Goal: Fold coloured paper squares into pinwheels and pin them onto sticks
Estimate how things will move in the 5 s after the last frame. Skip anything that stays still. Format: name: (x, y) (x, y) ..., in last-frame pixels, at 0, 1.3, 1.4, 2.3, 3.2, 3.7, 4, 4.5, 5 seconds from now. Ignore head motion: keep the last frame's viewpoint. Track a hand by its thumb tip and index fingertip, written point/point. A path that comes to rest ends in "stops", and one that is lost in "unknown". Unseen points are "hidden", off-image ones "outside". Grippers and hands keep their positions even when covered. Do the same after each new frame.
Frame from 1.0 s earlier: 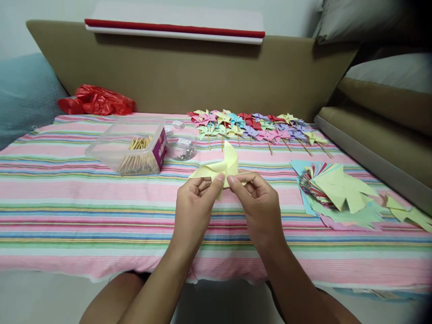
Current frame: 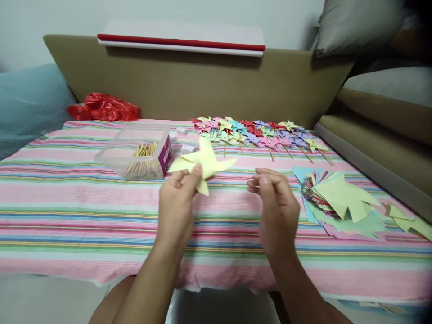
yellow paper pinwheel: (203, 165) (68, 153) (71, 152) (163, 144) (215, 166) (216, 167) (218, 168) (240, 176) (248, 178)
left hand: (204, 165)/(202, 166) (69, 155)/(60, 145) (70, 154)/(64, 145) (164, 142)/(167, 145) (218, 165)/(216, 168) (219, 165)/(217, 168) (221, 169)/(218, 175) (238, 183)/(236, 184) (243, 183)/(239, 190)
right hand: (264, 178)/(253, 183) (186, 162)/(188, 160) (184, 162)/(187, 160) (256, 192)/(252, 191) (271, 193)/(266, 188) (249, 203)/(248, 191) (260, 195)/(255, 194) (247, 187)/(245, 188) (250, 186)/(246, 186)

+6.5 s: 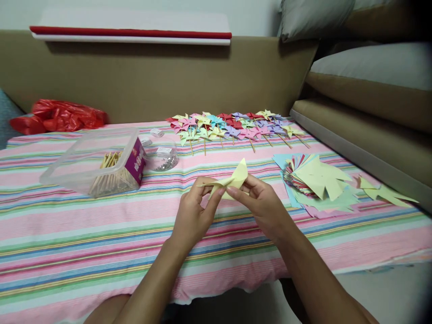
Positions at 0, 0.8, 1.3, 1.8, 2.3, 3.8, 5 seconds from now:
yellow paper pinwheel: (228, 182) (227, 186) (226, 186) (226, 187) (224, 193) (234, 178) (219, 196)
small metal pin: hidden hidden hidden hidden (226, 185) (231, 178) hidden
right hand: (228, 188)/(225, 180) (226, 191)/(228, 187) (226, 191)/(229, 190) (226, 189)/(227, 189) (230, 190)/(227, 189) (237, 178)/(231, 175) (229, 192)/(225, 188)

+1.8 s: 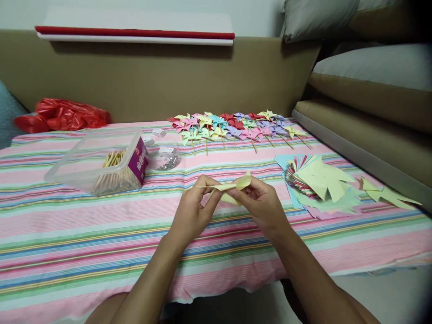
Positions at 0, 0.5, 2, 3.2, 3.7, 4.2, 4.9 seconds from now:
yellow paper pinwheel: (229, 187) (227, 193) (237, 178) (222, 195) (219, 198) (222, 193) (225, 179)
small metal pin: hidden (228, 185) (237, 177) hidden hidden hidden (225, 179)
wooden stick: hidden hidden hidden (224, 173) (227, 179) (227, 178) (204, 197)
right hand: (229, 189)/(230, 189) (233, 190)/(230, 189) (240, 178)/(234, 175) (232, 192)/(229, 188) (228, 190)/(224, 188) (230, 188)/(227, 186) (227, 180)/(226, 182)

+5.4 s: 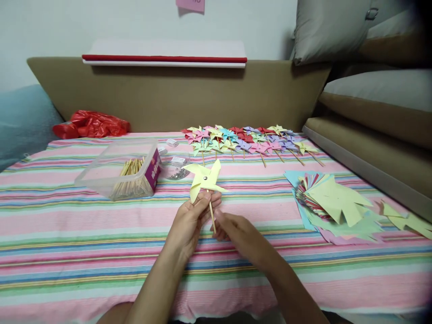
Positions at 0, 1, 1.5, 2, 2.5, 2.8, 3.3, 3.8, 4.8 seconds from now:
yellow paper pinwheel: (205, 178) (229, 142) (237, 137) (241, 135) stops
wooden stick: (212, 214) (239, 168) hidden hidden hidden hidden hidden hidden hidden
yellow slit paper square: (340, 199) (340, 199) (340, 199) (340, 199) (340, 199) (340, 199) (320, 189) (321, 190) (371, 170)
left hand: (211, 192)/(216, 192) (212, 192)/(217, 191) (200, 187)/(210, 194) (199, 186)/(207, 194) (196, 184)/(206, 192) (201, 183)/(208, 188) (221, 201)/(222, 206) (325, 244)/(319, 229) (331, 208)/(318, 188)
right hand: (218, 210)/(214, 230) (246, 179)/(242, 192) unknown

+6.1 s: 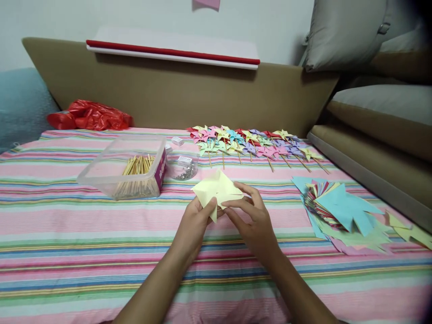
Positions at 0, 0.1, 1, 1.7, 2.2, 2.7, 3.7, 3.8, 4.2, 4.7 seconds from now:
yellow slit paper square: (217, 192) (220, 192) (233, 193) (242, 207) (239, 199) (214, 191) (234, 199) (235, 199) stops
left hand: (222, 195)/(223, 187) (223, 196)/(224, 188) (235, 203)/(231, 192) (236, 210)/(231, 194) (236, 201)/(232, 200) (213, 189)/(213, 194) (231, 199)/(225, 208) (232, 200)/(227, 208) (234, 201)/(230, 204) (232, 199)/(228, 205)
right hand: (228, 208)/(222, 206) (230, 206)/(224, 204) (234, 202)/(235, 203) (238, 206)/(231, 206) (235, 200)/(232, 189) (227, 215)/(231, 194) (234, 202)/(236, 206) (235, 202)/(238, 207) (234, 203)/(241, 209) (236, 204)/(258, 189)

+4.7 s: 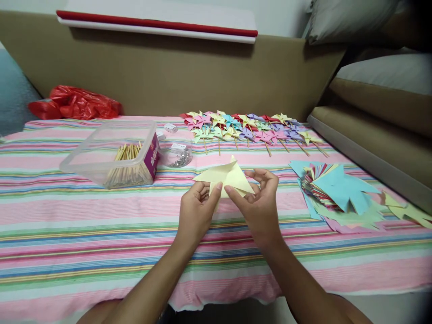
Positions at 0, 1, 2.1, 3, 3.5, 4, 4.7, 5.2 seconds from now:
yellow slit paper square: (225, 179) (228, 182) (216, 180) (224, 183) (228, 186) (228, 187) (225, 185) (223, 181)
left hand: (224, 183)/(221, 190) (226, 185)/(226, 190) (216, 179)/(214, 188) (227, 185)/(220, 198) (226, 187)/(215, 201) (230, 189)/(225, 195) (225, 185)/(227, 188) (224, 183)/(223, 188)
right hand: (228, 188)/(251, 173) (228, 186)/(224, 181) (225, 193)/(224, 193) (227, 188)/(229, 194) (229, 190)/(228, 183) (229, 190)/(226, 183) (226, 187)/(224, 185) (240, 185)/(233, 172)

